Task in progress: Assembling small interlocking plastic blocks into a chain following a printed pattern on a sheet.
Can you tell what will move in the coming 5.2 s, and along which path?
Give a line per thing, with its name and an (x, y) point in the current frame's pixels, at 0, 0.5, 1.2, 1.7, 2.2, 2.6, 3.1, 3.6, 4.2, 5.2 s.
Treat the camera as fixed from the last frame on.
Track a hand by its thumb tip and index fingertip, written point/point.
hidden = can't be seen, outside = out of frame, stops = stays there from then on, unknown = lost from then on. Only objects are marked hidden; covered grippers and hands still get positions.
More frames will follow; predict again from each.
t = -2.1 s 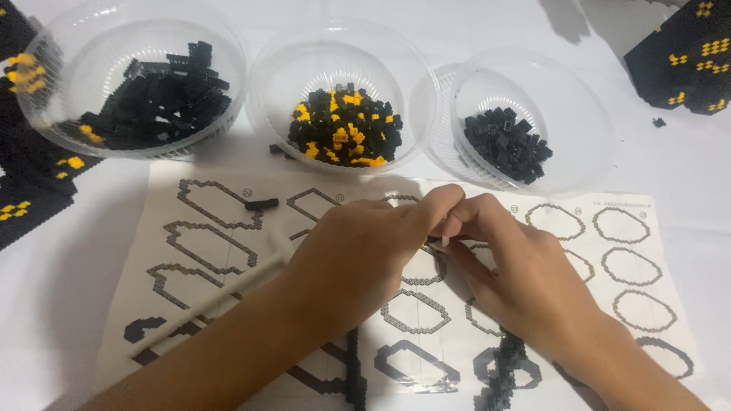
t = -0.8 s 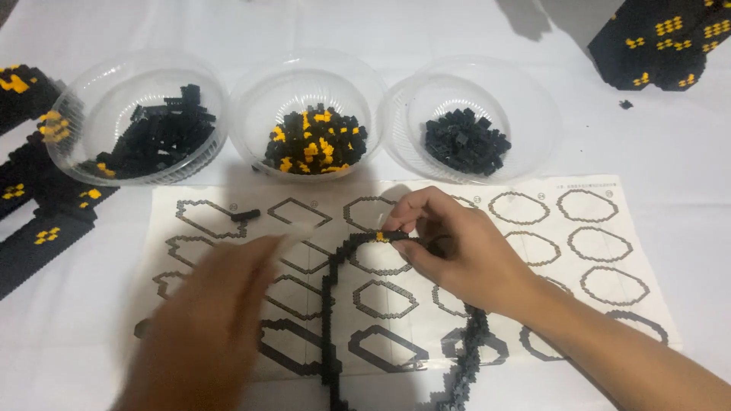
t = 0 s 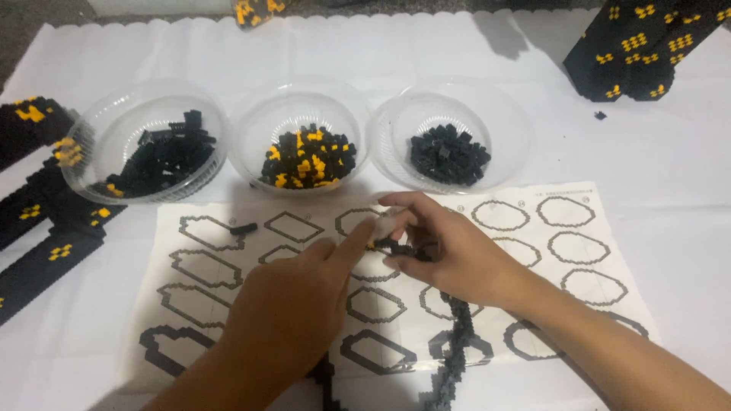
black interlocking block ring: (388, 335) (387, 331) (387, 331) (390, 339) (389, 338) (367, 328) (354, 319) (323, 298) (347, 310) (332, 307)
small white plastic mallet: (358, 251) (366, 247) (370, 252) (344, 246) (216, 283) (195, 293) stops
left hand: (340, 277)/(369, 220) (346, 267)/(376, 216) (356, 270)/(389, 223) (333, 263)/(359, 209) (237, 295)/(245, 272) (311, 296)/(298, 250) (292, 271)/(295, 236) (329, 228)/(343, 204) (362, 243)/(377, 222) (363, 240)/(378, 228)
right hand: (390, 263)/(377, 204) (393, 258)/(384, 200) (392, 258)/(381, 210) (390, 260)/(382, 210) (397, 280)/(378, 219) (392, 273)/(382, 216) (421, 273)/(399, 237) (396, 283)/(392, 260) (419, 249)/(413, 230) (369, 292)/(382, 326)

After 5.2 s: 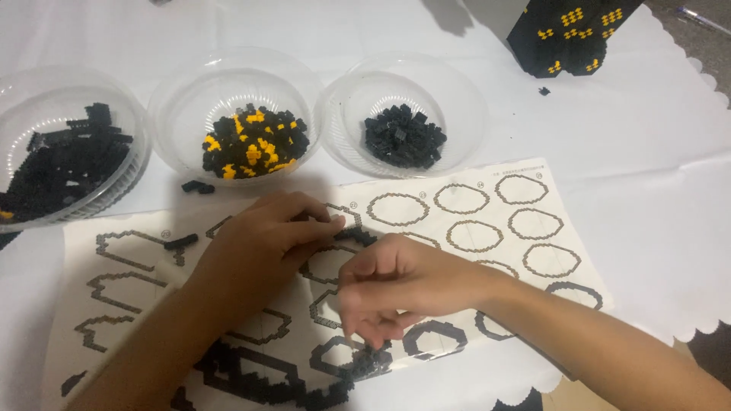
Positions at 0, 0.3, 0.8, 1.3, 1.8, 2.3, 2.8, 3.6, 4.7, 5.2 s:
black interlocking block ring: (299, 317) (300, 315) (299, 310) (294, 314) (294, 314) (294, 314) (294, 314) (300, 311) (278, 315) (279, 312)
left hand: (326, 240)/(341, 225) (319, 242)/(341, 223) (324, 231)/(336, 219) (283, 204)/(279, 185) (274, 200)/(276, 185) (274, 179)/(267, 148) (352, 245)/(357, 202) (329, 244)/(336, 230) (345, 296)/(355, 286) (362, 314)/(358, 302)
right hand: (340, 303)/(357, 336) (358, 307)/(361, 323) (379, 190)/(385, 147) (387, 188)/(389, 167) (384, 197)/(386, 161) (386, 187)/(392, 157) (369, 219)/(372, 183) (369, 276)/(363, 245) (374, 295)/(349, 267) (373, 287)/(346, 263)

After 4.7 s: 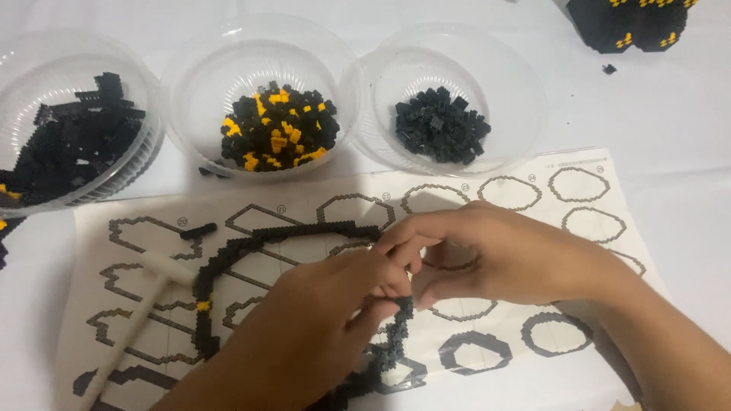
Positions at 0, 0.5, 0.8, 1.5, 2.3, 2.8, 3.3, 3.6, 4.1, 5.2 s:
black interlocking block ring: (303, 317) (304, 314) (303, 312) (307, 308) (308, 307) (308, 307) (312, 317) (317, 321) (315, 309) (319, 313)
small white plastic mallet: (132, 325) (132, 325) (132, 325) (132, 325) (132, 325) (132, 325) (129, 320) (127, 317) (383, 401) (369, 362)
left hand: (380, 303)/(394, 295) (397, 323)/(395, 312) (392, 321)/(399, 314) (391, 335)/(401, 324) (387, 341)/(426, 306) (401, 337)/(392, 344) (227, 282)/(223, 250) (119, 340)/(113, 304) outside/(372, 373) (310, 409)/(378, 340)
right hand: (413, 304)/(384, 270) (412, 295)/(381, 265) (413, 291)/(382, 262) (412, 304)/(384, 285) (415, 301)/(383, 283) (412, 309)/(384, 282) (419, 326)/(385, 284) (427, 373)/(370, 326) (442, 326)/(366, 313) (437, 382)/(380, 323)

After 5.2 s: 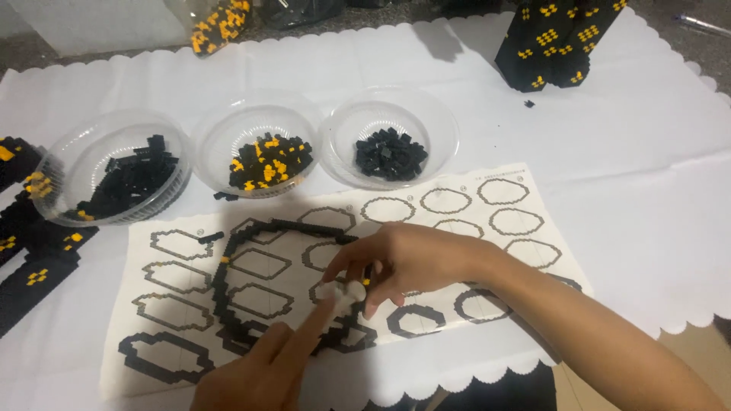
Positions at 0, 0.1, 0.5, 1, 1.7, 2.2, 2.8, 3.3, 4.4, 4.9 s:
black interlocking block ring: (291, 287) (291, 287) (291, 286) (288, 287) (287, 276) stops
small white plastic mallet: (323, 316) (324, 317) (325, 315) (252, 316) (146, 316) stops
left hand: (282, 352)/(327, 297) (281, 349)/(327, 296) (282, 341)/(325, 305) (281, 286)/(295, 219) (129, 330)/(140, 293) (344, 306)/(347, 286) (359, 295)/(356, 278) (357, 294)/(356, 275) (279, 202)/(263, 190) (278, 204)/(264, 190)
right hand: (364, 320)/(329, 286) (365, 320)/(329, 287) (364, 316)/(332, 287) (362, 304)/(332, 280) (363, 272)/(353, 268) (368, 263)/(336, 242) (368, 253)/(336, 231) (367, 251)/(339, 242) (369, 179)/(369, 149) (368, 189)/(373, 176)

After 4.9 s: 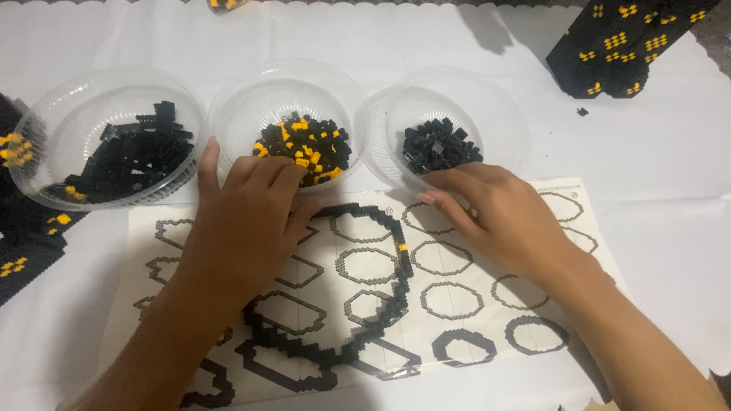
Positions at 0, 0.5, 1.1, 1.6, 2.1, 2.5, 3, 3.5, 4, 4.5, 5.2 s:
black interlocking block ring: (327, 283) (327, 283) (327, 283) (327, 283) (327, 283) (327, 283) (327, 283) (327, 283) (322, 286) (366, 263) (375, 257)
small black block: hidden hidden hidden hidden hidden (443, 186) hidden hidden hidden (373, 194) hidden
left hand: (315, 203)/(299, 184) (314, 204)/(297, 181) (312, 205)/(296, 186) (316, 203)/(297, 181) (314, 204)/(295, 183) (318, 205)/(298, 179) (413, 246)/(418, 240) (387, 227)/(396, 209) (269, 146)/(288, 131) (363, 201)/(359, 191) (390, 325)/(396, 305)
right hand: (429, 198)/(428, 181) (432, 203)/(435, 170) (434, 202)/(433, 173) (421, 231)/(440, 160) (430, 223)/(427, 164) (447, 202)/(429, 159) (413, 243)/(393, 189) (466, 161)/(478, 128) (407, 311)/(369, 282) (402, 355)/(381, 313) (411, 346)/(370, 291)

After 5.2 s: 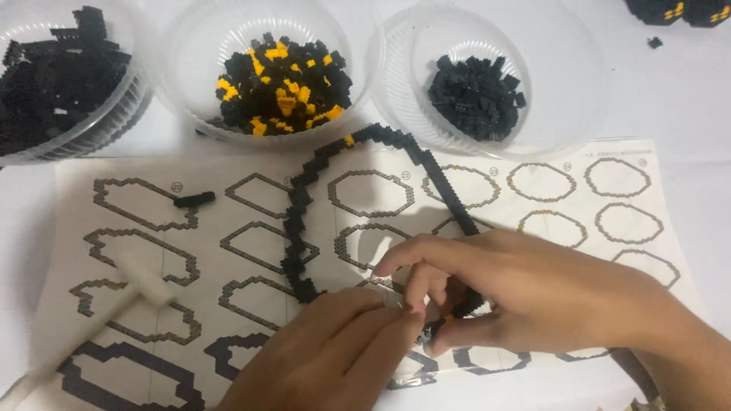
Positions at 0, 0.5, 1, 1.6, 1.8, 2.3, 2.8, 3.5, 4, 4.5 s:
black interlocking block ring: (386, 236) (392, 242) stops
left hand: (410, 348)/(417, 314) (397, 337)/(383, 347) (377, 359)/(388, 341) (379, 376)/(387, 348) (381, 365)/(388, 343) (387, 364)/(389, 350) (392, 366)/(389, 349) (387, 368)/(383, 354) (383, 364)/(383, 359) (384, 354)/(385, 351)
right hand: (430, 355)/(380, 284) (425, 368)/(373, 288) (420, 367)/(370, 290) (420, 371)/(363, 289) (421, 372)/(363, 292) (418, 376)/(355, 287) (418, 374)/(354, 290) (420, 372)/(364, 293) (420, 371)/(355, 283) (417, 368)/(356, 285)

